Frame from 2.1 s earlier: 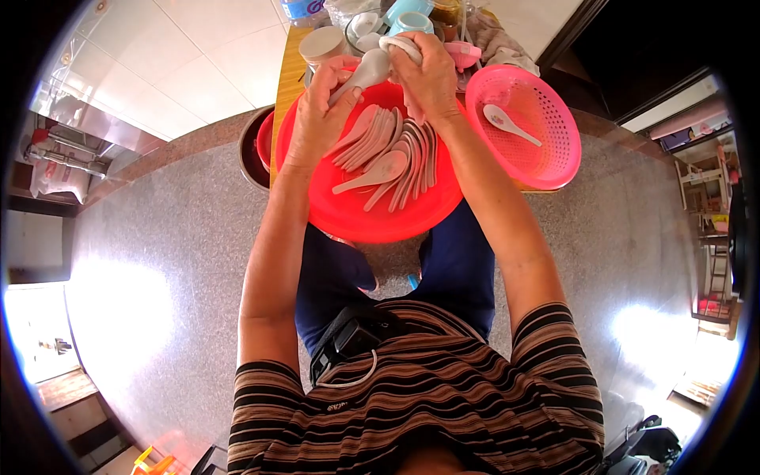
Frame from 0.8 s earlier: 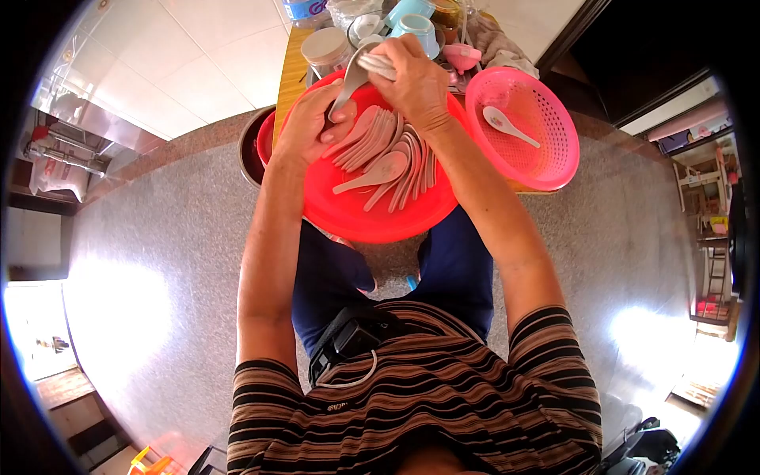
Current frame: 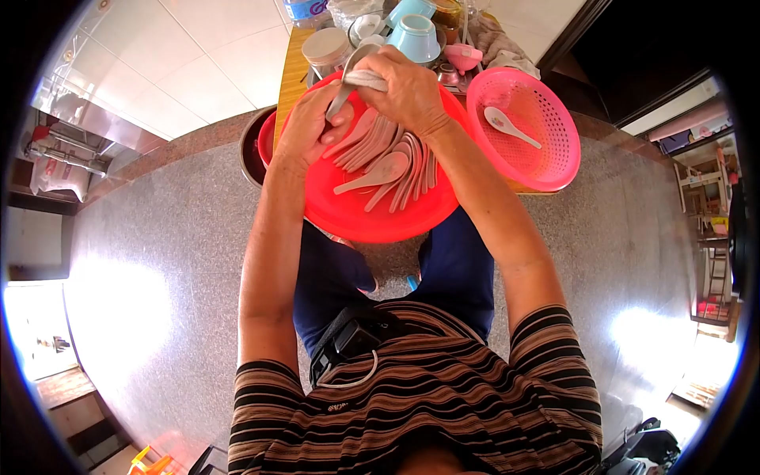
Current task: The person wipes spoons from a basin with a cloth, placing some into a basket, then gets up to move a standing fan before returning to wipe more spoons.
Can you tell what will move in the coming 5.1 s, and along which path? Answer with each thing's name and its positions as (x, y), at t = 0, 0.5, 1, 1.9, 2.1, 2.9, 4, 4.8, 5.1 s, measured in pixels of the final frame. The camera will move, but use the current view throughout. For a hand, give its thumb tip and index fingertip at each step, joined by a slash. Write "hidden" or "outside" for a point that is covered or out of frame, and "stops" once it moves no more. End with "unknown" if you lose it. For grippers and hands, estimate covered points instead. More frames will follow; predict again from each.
white cloth: (367, 81) (377, 67) (379, 66) (486, 81) (545, 101) (525, 128) (404, 71) (400, 67) (385, 71)
white soup spoon: (348, 78) (351, 78) (354, 78) (436, 49) (513, 75) (501, 126) (505, 118) stops
white soup spoon: (360, 127) (360, 127) (360, 127) (360, 127) (360, 127) (360, 127) (360, 120) (356, 89) (360, 83)
left hand: (336, 82)/(346, 97) (338, 81)/(346, 97) (339, 82)/(350, 97) (360, 94)/(362, 98) (354, 110)/(352, 109) (353, 140)/(345, 134) (355, 135)/(344, 128) (340, 100)/(334, 111) (354, 96)/(354, 111)
right hand: (359, 87)/(363, 71) (367, 75)/(374, 58) (369, 74)/(376, 55) (471, 35)/(470, 30) (541, 70)/(536, 71) (508, 114)/(506, 103) (397, 59)/(400, 52) (386, 68)/(397, 56) (380, 77)/(384, 64)

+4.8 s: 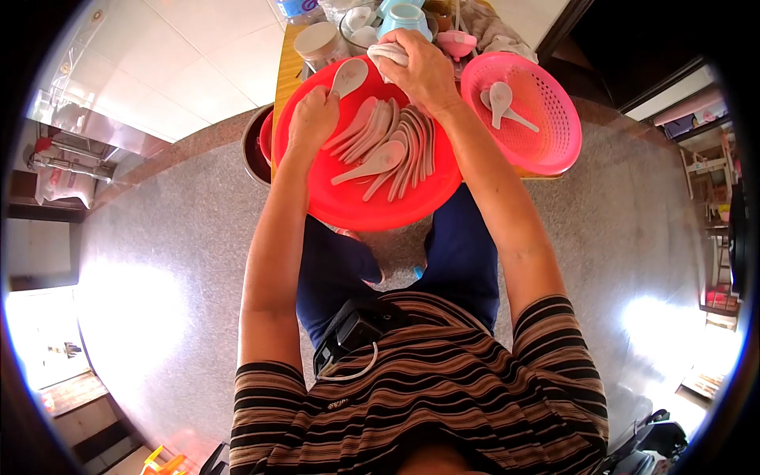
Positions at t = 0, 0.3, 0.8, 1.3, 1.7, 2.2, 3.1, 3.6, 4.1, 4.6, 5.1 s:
white cloth: (388, 56) (375, 62) (373, 64) (373, 63) (367, 71) (375, 63) (373, 55) (362, 61) (360, 71) (360, 70) (370, 61)
white soup spoon: (347, 81) (348, 74) (354, 78) (353, 78) (348, 73) (328, 58) (353, 73) (338, 71) (336, 77) (340, 77) (351, 71)
left hand: (334, 93)/(329, 104) (346, 88)/(347, 102) (353, 92)/(354, 106) (357, 95)/(359, 105) (349, 85)/(358, 95) (320, 63)/(331, 68) (354, 78)/(362, 73) (336, 72)/(349, 67) (340, 81)/(353, 70) (333, 74)/(349, 74) (346, 82)/(349, 73)
right hand: (374, 58)/(385, 46) (370, 67)/(373, 54) (369, 70)/(372, 57) (368, 70)/(373, 55) (364, 76)/(367, 60) (362, 72)/(367, 52) (364, 65)/(364, 45) (357, 74)/(355, 53) (353, 79)/(351, 59) (353, 80)/(352, 59) (360, 71)/(362, 52)

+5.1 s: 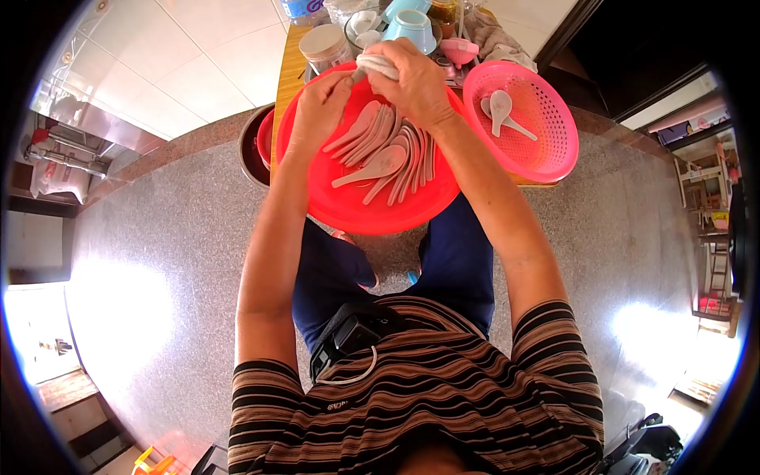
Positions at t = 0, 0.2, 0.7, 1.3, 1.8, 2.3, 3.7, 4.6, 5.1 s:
white cloth: (378, 65) (386, 60) (383, 64) (386, 60) (380, 61) (363, 72) (383, 58) (372, 69) (363, 76)
white soup spoon: (359, 75) (359, 69) (363, 74) (362, 74) (355, 73) (346, 63) (356, 75) (352, 69) (351, 69)
left hand: (352, 85)/(354, 77) (354, 87)/(352, 64) (357, 90)/(355, 56) (347, 91)/(346, 64) (343, 89)/(343, 63) (331, 83)/(330, 63) (343, 78)/(345, 65) (349, 85)/(351, 93) (350, 90)/(354, 100)
right hand: (367, 75)/(370, 56) (376, 64)/(383, 46) (376, 73)/(382, 55) (382, 65)/(390, 49) (369, 68)/(372, 53) (357, 82)/(361, 62) (379, 59)/(386, 42) (369, 73)/(371, 57) (363, 80)/(365, 63)

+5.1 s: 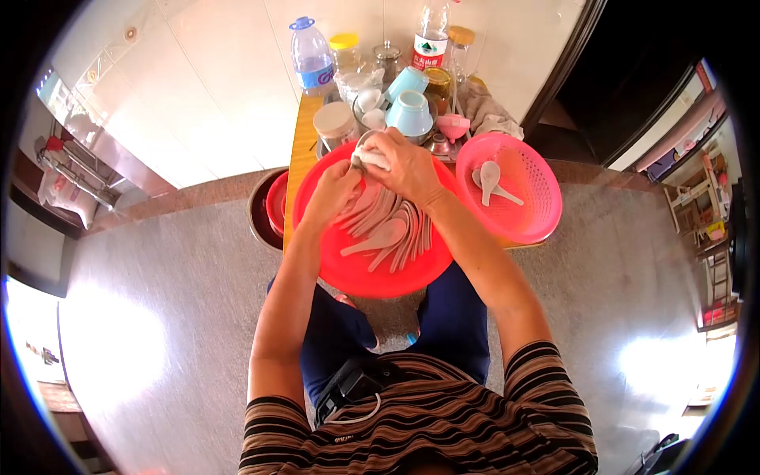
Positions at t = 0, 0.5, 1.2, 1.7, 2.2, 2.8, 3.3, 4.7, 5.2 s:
white cloth: (370, 158) (375, 153) (375, 140) (388, 141) (395, 136) (392, 138) (391, 138) (386, 145) (385, 144)
white soup spoon: (360, 150) (361, 146) (353, 154) (366, 157) (360, 184) (374, 194) (365, 157) stops
left hand: (359, 170)/(362, 179) (358, 167)/(365, 177) (363, 161)/(365, 153) (365, 172)/(361, 168) (362, 192)/(353, 189) (374, 203)/(371, 202) (367, 164)/(371, 167) (365, 173)/(365, 165) (363, 172)/(358, 164)
right hand: (371, 161)/(373, 146) (370, 158)/(373, 142) (381, 149)/(373, 134) (385, 140)/(386, 128) (397, 132)/(399, 120) (392, 134)/(396, 122) (390, 139)/(391, 124) (376, 147)/(381, 134) (375, 149)/(384, 136)

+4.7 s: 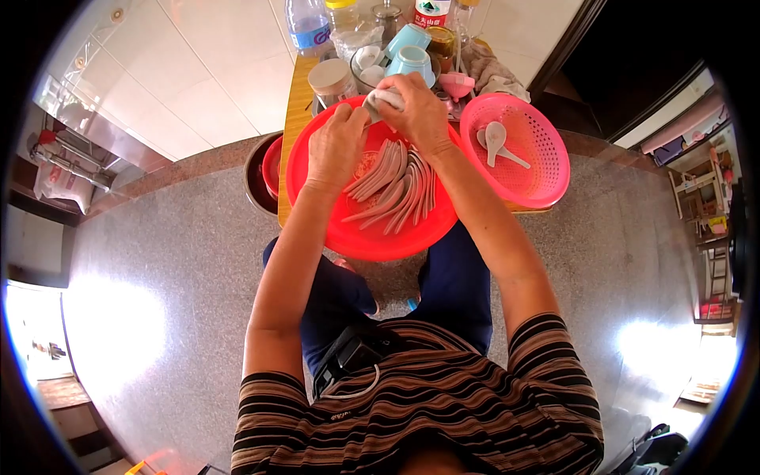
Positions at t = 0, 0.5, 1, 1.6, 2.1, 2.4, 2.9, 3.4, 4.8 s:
white cloth: (386, 100) (385, 99) (387, 91) (382, 113) (402, 112) (407, 132) (523, 136) (528, 163) (376, 109)
white soup spoon: (370, 110) (369, 111) (369, 108) (362, 107) (357, 90) (382, 87) (506, 113) (501, 142) (510, 140)
white soup spoon: hidden hidden hidden hidden hidden hidden (375, 166) (375, 166) (358, 123)
left hand: (363, 129)/(363, 121) (361, 129)/(355, 120) (363, 118)/(362, 117) (362, 117)/(365, 121) (353, 109)/(352, 106) (370, 120)/(370, 103) (371, 146)/(362, 142) (368, 174)/(366, 166) (371, 130)/(356, 132)
right hand: (375, 102)/(381, 89) (374, 104)/(384, 91) (383, 93)/(390, 77) (382, 108)/(384, 94) (386, 87)/(388, 95) (377, 96)/(379, 106) (512, 109)/(512, 119) (506, 142)/(513, 153) (371, 114)/(376, 102)

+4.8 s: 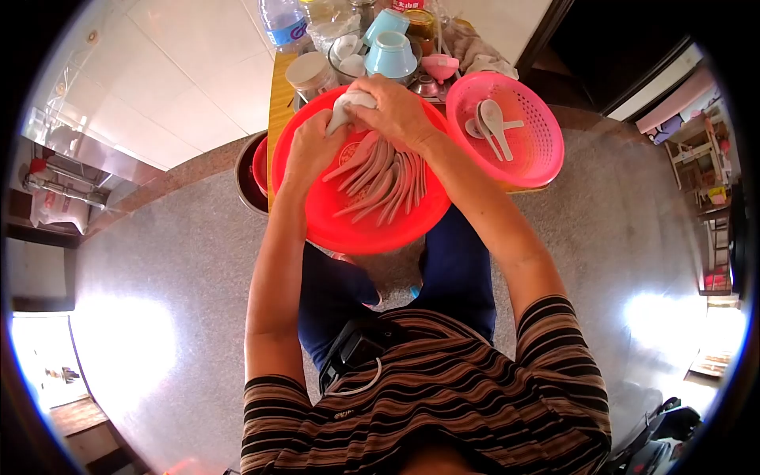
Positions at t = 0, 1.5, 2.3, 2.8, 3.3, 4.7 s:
white soup spoon: (337, 119) (341, 109) (333, 98) (341, 110) stops
left hand: (351, 124)/(336, 127) (343, 116)/(341, 119) (318, 94)/(334, 123) (333, 102)/(342, 133) (332, 102)/(341, 138) (351, 112)/(354, 117)
right hand: (349, 108)/(354, 95) (351, 106)/(351, 90) (356, 95)/(361, 79) (358, 97)/(364, 80) (354, 97)/(362, 82) (353, 101)/(354, 85)

